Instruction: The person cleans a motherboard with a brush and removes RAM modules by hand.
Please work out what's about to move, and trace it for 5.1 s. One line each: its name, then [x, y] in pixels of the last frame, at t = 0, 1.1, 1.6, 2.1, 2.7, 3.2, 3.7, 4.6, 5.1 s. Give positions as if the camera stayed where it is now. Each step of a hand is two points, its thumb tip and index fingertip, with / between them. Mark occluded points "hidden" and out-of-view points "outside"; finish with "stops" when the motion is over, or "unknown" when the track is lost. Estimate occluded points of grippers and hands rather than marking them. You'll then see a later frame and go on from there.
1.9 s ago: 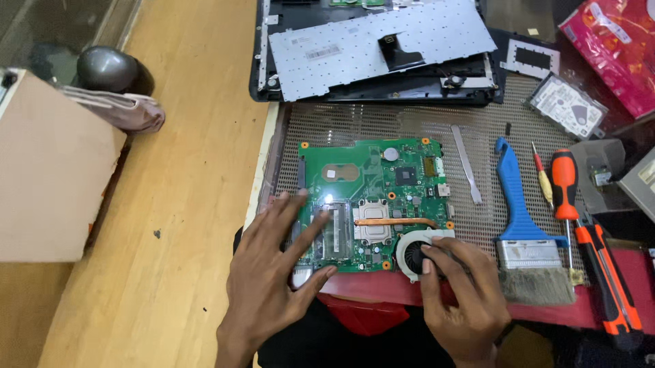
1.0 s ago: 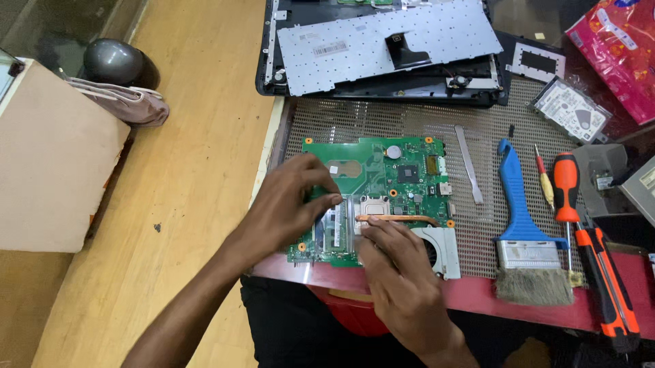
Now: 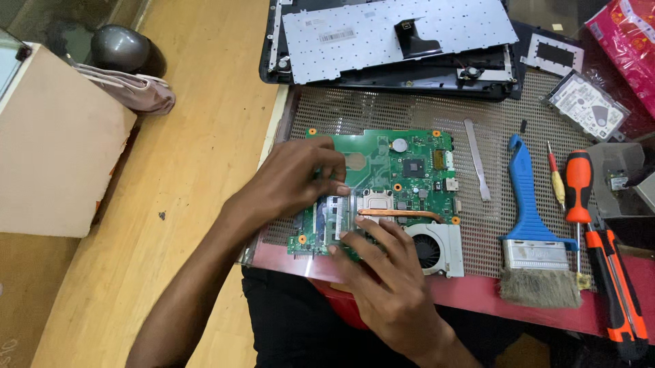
green laptop motherboard with fan: [376, 198] [376, 200] [376, 195] [387, 198] [405, 225] [388, 226] [383, 231] stops
left hand: [349, 190]/[337, 182] [327, 260]/[299, 209] [318, 252]/[296, 225] [319, 243]/[287, 197] [304, 171]/[339, 164] [323, 167]/[346, 156] [323, 168]/[351, 157] [343, 208]/[358, 165] [343, 201]/[356, 171]
right hand: [337, 264]/[333, 251] [388, 274]/[365, 152] [372, 166]/[389, 127] [399, 101]/[420, 127] [471, 195]/[482, 222] [454, 215]/[456, 235] [413, 194]/[415, 184] [364, 178]/[373, 178] [369, 171]/[369, 174]

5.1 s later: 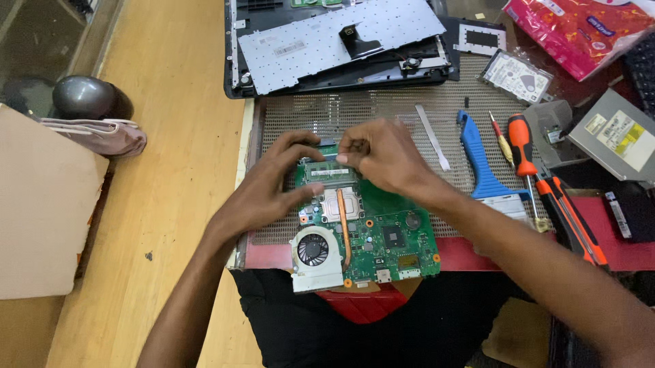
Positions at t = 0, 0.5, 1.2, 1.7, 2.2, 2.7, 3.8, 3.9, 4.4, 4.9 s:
green RAM module: [329, 172] [329, 171] [330, 166] [370, 125] [433, 136] [430, 143] stops
blue RAM module: [329, 160] [329, 160] [329, 160] [329, 160] [329, 160] [329, 160] [332, 164] [330, 155] [342, 161] [336, 144]
left hand: [319, 187]/[326, 159] [311, 165]/[308, 163] [309, 159]/[309, 161] [305, 152]/[308, 146] [303, 156]/[311, 152] [303, 159]/[312, 154] [312, 153]/[308, 154] [309, 148]/[307, 148] [318, 165]/[322, 168] [321, 162]/[324, 159]
right hand: [339, 160]/[340, 162] [349, 159]/[347, 164] [345, 148]/[347, 153] [402, 111]/[389, 107] [453, 131]/[452, 134] [355, 155]/[352, 151] [349, 149]/[347, 151] [349, 141]/[343, 144] [356, 143]/[356, 141] [459, 178]/[453, 171]

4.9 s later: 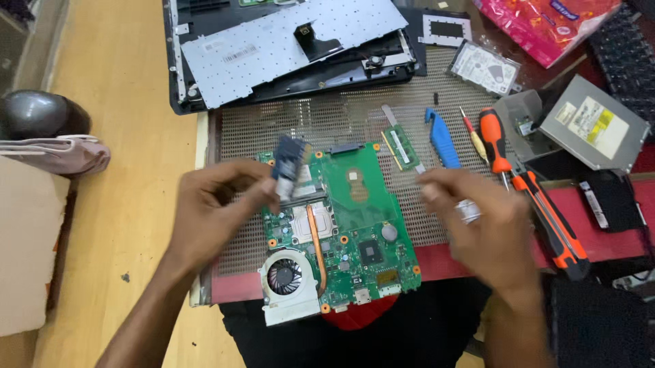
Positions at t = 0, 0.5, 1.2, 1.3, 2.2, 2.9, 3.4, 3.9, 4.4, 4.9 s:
blue RAM module: [288, 168] [338, 201] [329, 203] [327, 205] [328, 219] [327, 218] [328, 224] [327, 229] [324, 231] [318, 229]
left hand: [277, 185]/[281, 181] [321, 209]/[317, 220] [317, 204]/[311, 217] [317, 206]/[311, 218] [324, 216]/[317, 227] [320, 214]/[310, 230] [328, 224]/[316, 232] [330, 235]/[323, 236] [325, 230]/[316, 236] [315, 216]/[312, 237]
right hand: [430, 190]/[422, 180] [361, 206]/[356, 210] [340, 217]/[341, 197] [330, 228]/[333, 202] [337, 222]/[341, 214] [326, 228]/[330, 221] [333, 227]/[339, 220] [337, 226]/[342, 222] [341, 225]/[343, 227] [325, 244]/[318, 231]

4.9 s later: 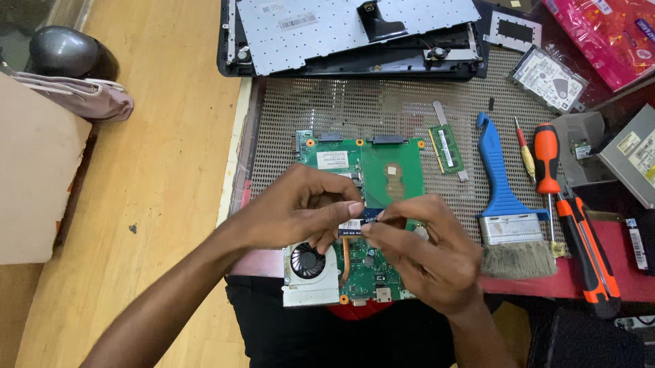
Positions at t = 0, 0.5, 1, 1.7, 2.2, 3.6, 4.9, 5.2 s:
green RAM module: [446, 148] [446, 148] [446, 148] [446, 148] [445, 156] [406, 199] [389, 182] [396, 190]
blue RAM module: [364, 223] [389, 210] [374, 231] [290, 126] hidden [345, 194] [333, 182] [343, 192]
left hand: [364, 209]/[354, 230] [370, 206]/[374, 215] [369, 216]/[359, 228] [283, 115]/[295, 118] [320, 138]/[323, 165] [389, 209]/[393, 196] [382, 187]/[374, 191] [390, 199]/[395, 206]
right hand: [368, 240]/[363, 226] [403, 211]/[405, 193] [376, 243]/[375, 196] [445, 174]/[445, 156] [442, 170]/[460, 159] [419, 196]/[418, 194] [405, 213]/[413, 182] [423, 207]/[422, 183]

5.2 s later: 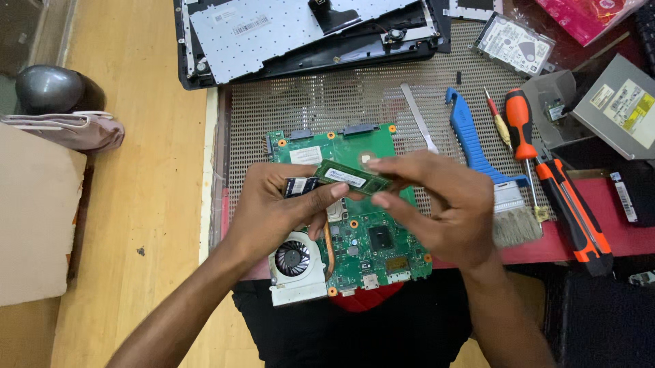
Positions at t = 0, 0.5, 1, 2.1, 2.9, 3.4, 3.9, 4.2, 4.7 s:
green RAM module: [352, 178] [358, 179] [358, 180] [342, 193] [346, 248] [317, 318] [357, 301] [371, 298] [369, 260]
blue RAM module: [301, 187] [308, 192] [309, 193] [313, 194] hidden hidden hidden hidden [330, 275]
left hand: [346, 188]/[356, 194] [348, 190]/[360, 206] [350, 191]/[358, 209] [347, 209]/[370, 180] [338, 219]/[328, 249] [309, 276]/[315, 291] [362, 271]/[350, 302] [369, 277]/[373, 288] [359, 241]/[347, 277]
right hand: [380, 191]/[377, 168] [383, 186]/[378, 163] [384, 183]/[377, 163] [370, 215]/[363, 226] [379, 241]/[379, 255] [358, 296]/[348, 308] [358, 282]/[354, 293] [368, 279]/[365, 276] [366, 280]/[367, 276]

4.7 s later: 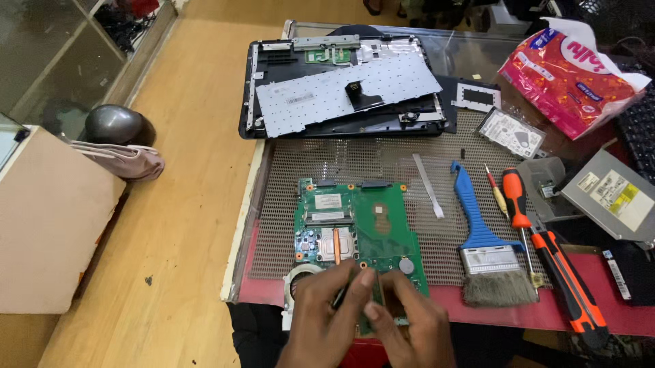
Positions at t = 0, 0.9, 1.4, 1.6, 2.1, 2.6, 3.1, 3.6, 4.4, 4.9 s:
green RAM module: [375, 296] [431, 230] [431, 230] [431, 230] [431, 230] [431, 230] [431, 230] [428, 220] [422, 202] [340, 182]
blue RAM module: [341, 296] [332, 322] [327, 337] [312, 348] [310, 340] [337, 362] [273, 226] [318, 169] [298, 190] [309, 248]
left hand: [368, 270]/[355, 302] [340, 277]/[357, 286] [310, 310]/[321, 325] [304, 313]/[309, 325] [290, 317]/[294, 325] [326, 320]/[331, 339] [272, 224]/[271, 224] [314, 175]/[316, 161] [316, 191]/[310, 183] [288, 239]/[318, 218]
right hand: [371, 306]/[371, 308] [367, 300]/[365, 293] [338, 335]/[344, 354] [326, 363]/outside [296, 343]/[297, 344] [297, 323]/[299, 317] [396, 338]/[393, 323] [372, 215]/[358, 198] [430, 202]/[430, 202] [349, 177]/[339, 170]

